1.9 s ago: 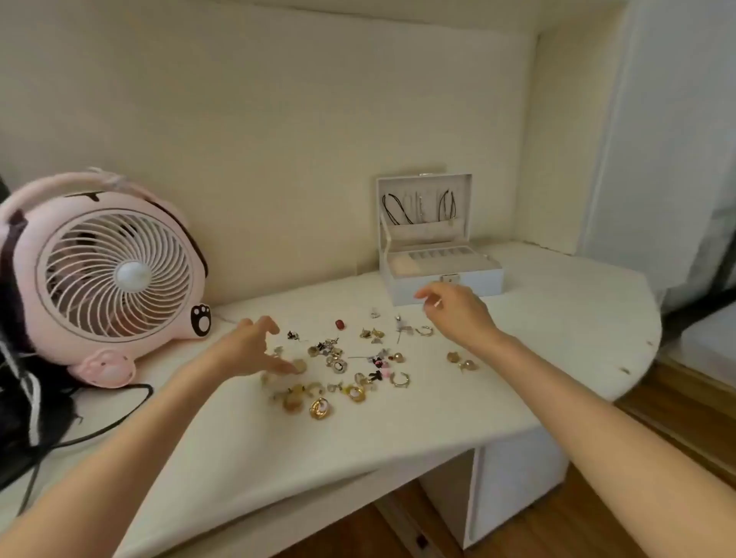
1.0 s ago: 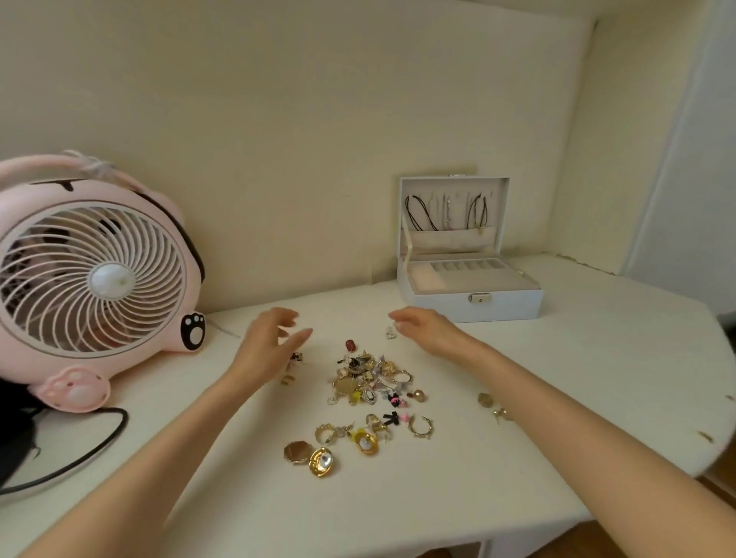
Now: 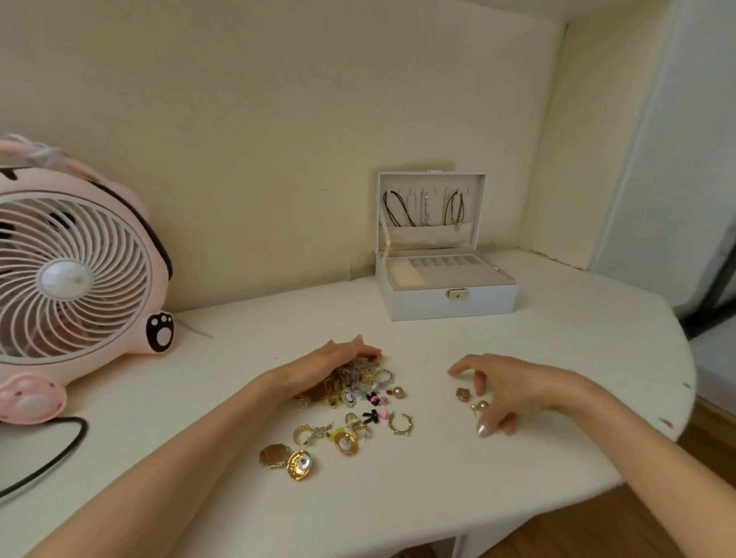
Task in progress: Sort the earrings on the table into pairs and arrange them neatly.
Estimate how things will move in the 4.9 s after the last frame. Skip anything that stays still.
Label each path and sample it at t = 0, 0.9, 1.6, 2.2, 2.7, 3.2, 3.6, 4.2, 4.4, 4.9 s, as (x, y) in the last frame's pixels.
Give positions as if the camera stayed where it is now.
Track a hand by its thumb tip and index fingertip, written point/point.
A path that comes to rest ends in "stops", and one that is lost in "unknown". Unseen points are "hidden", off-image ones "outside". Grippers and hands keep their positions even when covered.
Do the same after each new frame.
round gold earring with red center: (300, 465) (302, 471) (300, 473) (293, 379) (302, 337) (313, 342) (310, 342) stops
round gold earring with red center: (346, 443) (332, 462) (331, 469) (348, 382) (329, 343) (326, 340) stops
pink stone earring with gold back: (275, 456) (275, 456) (275, 456) (275, 456) (275, 456) (275, 456) (275, 456) (275, 456) (243, 465) (250, 394)
bunch of assorted earrings: (351, 389) (318, 425) (316, 425) stops
left hand: (363, 335)/(383, 354) (296, 500)/(320, 388) (310, 499)/(309, 456) (299, 390)/(299, 374) (303, 332)/(305, 332) (315, 337)/(311, 336) (310, 328)/(303, 325) (257, 447)/(233, 424) (259, 458)/(243, 441) (257, 385)/(252, 379)
right hand: (480, 438)/(450, 382) (350, 446)/(335, 402) (341, 475)/(326, 444) (347, 378)/(347, 380) (323, 345)/(329, 336) (329, 340)/(325, 331) (331, 332)/(329, 318) (271, 416)/(259, 416) (259, 428)/(251, 424) (285, 369)/(290, 367)

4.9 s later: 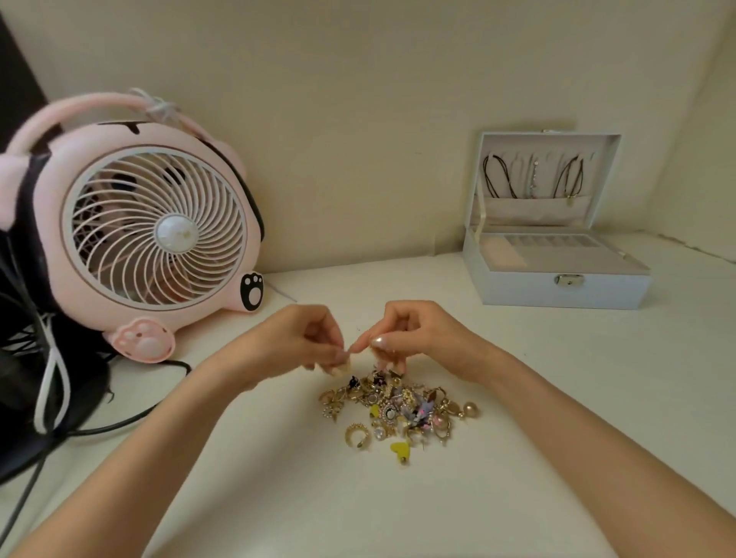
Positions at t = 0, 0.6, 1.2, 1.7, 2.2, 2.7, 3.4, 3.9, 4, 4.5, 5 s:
pink stone earring with gold back: (339, 366) (433, 311) (441, 316) (433, 316) stops
pink stone earring with gold back: hidden (476, 311) (466, 315) (451, 317) stops
black and white cameo earring: hidden hidden hidden hidden hidden hidden hidden (367, 382) (369, 371) (409, 319) (413, 320)
left hand: (345, 357)/(341, 351) (442, 308)/(434, 301) (445, 312)/(447, 314) (436, 310)/(432, 309) (437, 301)/(428, 295) (351, 318)/(354, 318) (352, 331)/(349, 333) (353, 319)/(348, 322) (353, 320)/(348, 323) (359, 329)/(353, 333) (408, 409)/(410, 383)
right hand: (374, 344)/(379, 343) (460, 282)/(474, 300) (466, 314)/(472, 306) (453, 311)/(443, 308) (453, 306)/(447, 297) (419, 319)/(412, 316) (400, 340)/(394, 338) (356, 379)/(365, 376) (359, 366)/(367, 367) (403, 314)/(407, 314) (412, 317)/(403, 313)

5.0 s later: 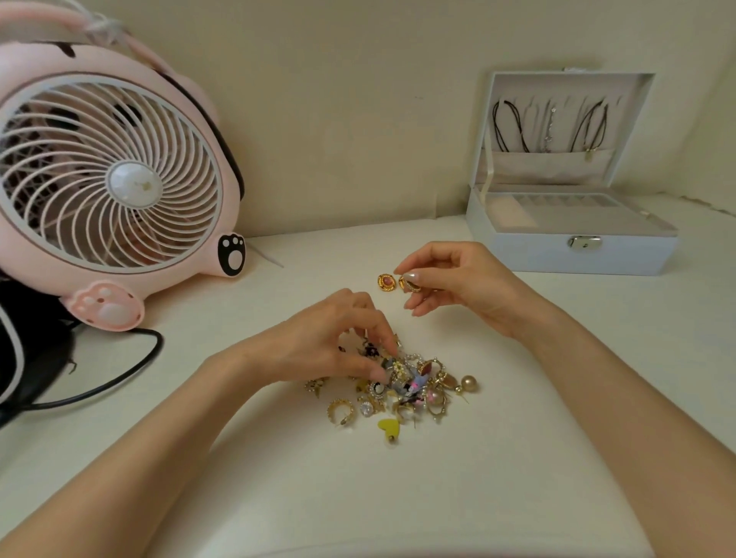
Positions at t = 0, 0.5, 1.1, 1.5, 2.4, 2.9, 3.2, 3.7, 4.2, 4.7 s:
black and white cameo earring: (378, 388) (382, 377) (385, 320) (466, 280) (479, 279) stops
black and white cameo earring: (408, 284) (409, 286) (479, 265) (487, 283) (497, 280) stops
left hand: (399, 382)/(402, 354) (394, 386)/(387, 369) (392, 313)/(383, 307) (464, 284)/(467, 277) (479, 279)/(479, 274) (485, 269)/(473, 264) (489, 282)/(478, 275) (492, 264)/(474, 271) (418, 278)/(413, 285) (364, 328)/(362, 327)
right hand: (406, 281)/(397, 276) (409, 288)/(401, 281) (472, 260)/(476, 255) (489, 289)/(485, 279) (494, 283)/(492, 275) (496, 283)/(493, 276) (495, 285)/(493, 276) (512, 278)/(495, 273) (449, 265)/(441, 261) (388, 348)/(382, 337)

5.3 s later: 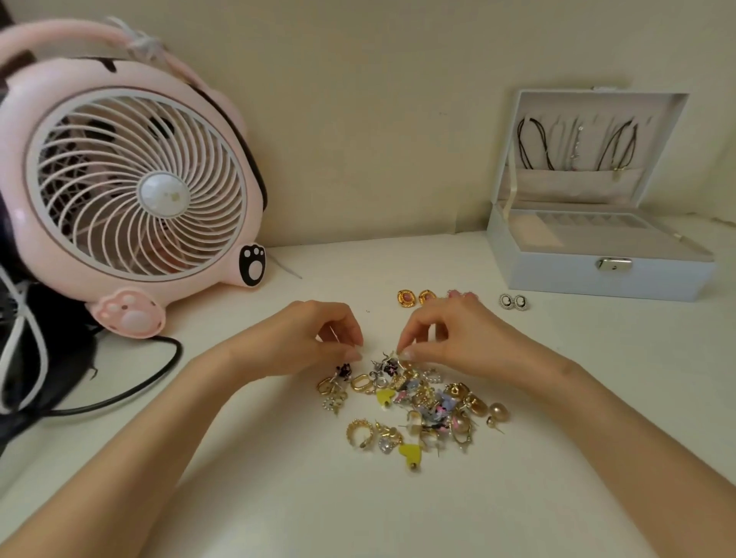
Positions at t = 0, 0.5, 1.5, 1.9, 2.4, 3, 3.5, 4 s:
thin gold hoop earring: (460, 430) (460, 430) (460, 430) (460, 430) (446, 423) (429, 414) (391, 303) (384, 318)
chunky gold hoop earring: (361, 435) (361, 435) (419, 314) (433, 315) (431, 320) (432, 320) (417, 376) hidden
left hand: (361, 354)/(362, 347) (340, 395)/(341, 374) (364, 346)/(366, 350) (432, 406)/(438, 390) (444, 403)/(430, 387) (445, 421)/(439, 425) (400, 293)/(389, 321) (389, 316)/(387, 315)
right hand: (393, 352)/(393, 351) (349, 385)/(351, 370) (407, 304)/(402, 297) (426, 309)/(418, 305) (422, 315)/(418, 310) (422, 315)/(420, 310) (410, 373)/(409, 361) (434, 391)/(443, 384)

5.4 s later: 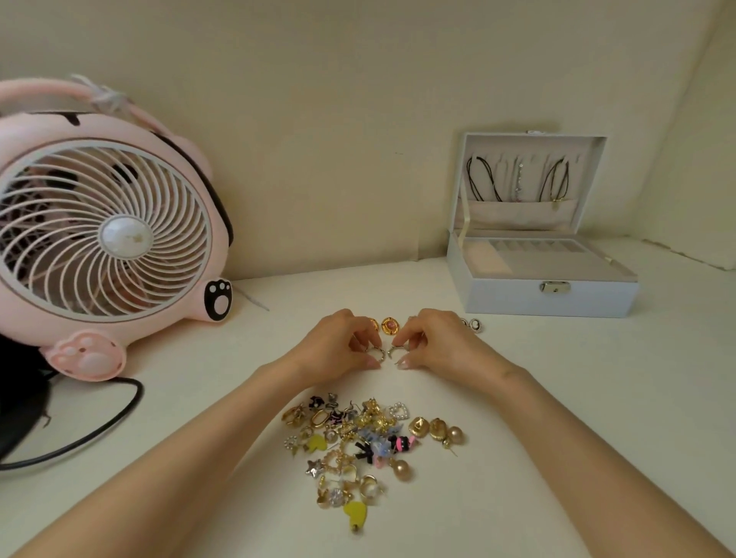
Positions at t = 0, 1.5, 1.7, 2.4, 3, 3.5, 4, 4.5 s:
thin gold hoop earring: (376, 356) (359, 356) stops
chunky gold hoop earring: hidden (384, 374) (386, 369) (390, 361) (430, 346) (448, 352) (441, 353) (438, 354)
chunky gold hoop earring: hidden hidden (357, 434) (351, 385) (371, 368) (419, 351) stops
left hand: (381, 362)/(379, 344) (367, 441)/(365, 430) (363, 436)/(359, 426) (354, 386)/(358, 377) (375, 361)/(378, 361) (421, 330)/(426, 329) (415, 356)/(415, 329) (422, 349)/(422, 321)
right hand: (395, 363)/(391, 339) (379, 386)/(380, 376) (384, 368)/(374, 368) (385, 359)/(371, 359) (433, 349)/(429, 343) (453, 345)/(444, 347) (436, 365)/(430, 346) (436, 359)/(427, 336)

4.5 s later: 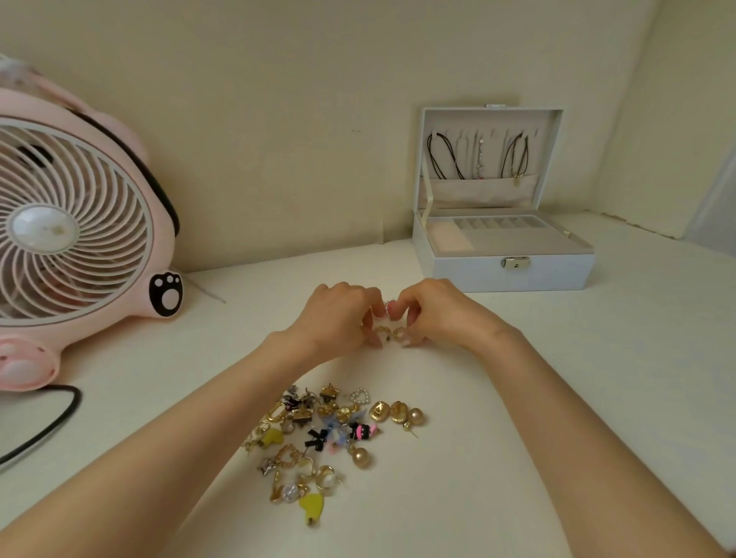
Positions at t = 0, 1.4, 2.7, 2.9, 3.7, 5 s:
chunky gold hoop earring: (401, 336) hidden hidden hidden hidden (378, 346)
chunky gold hoop earring: (382, 335) hidden hidden hidden hidden (358, 346)
pearl heart outline earring: (360, 398) hidden (327, 397) (327, 397) (327, 397) hidden
left hand: (385, 333)/(385, 304) (280, 448)/(284, 413) (281, 372)/(289, 366) (287, 392)/(289, 381) (294, 480)/(299, 446) (285, 460)/(280, 428)
right hand: (399, 341)/(390, 319) (356, 432)/(335, 418) (317, 394)/(310, 391) (307, 409)/(303, 404) (320, 389)/(321, 384) (312, 519)/(295, 486)

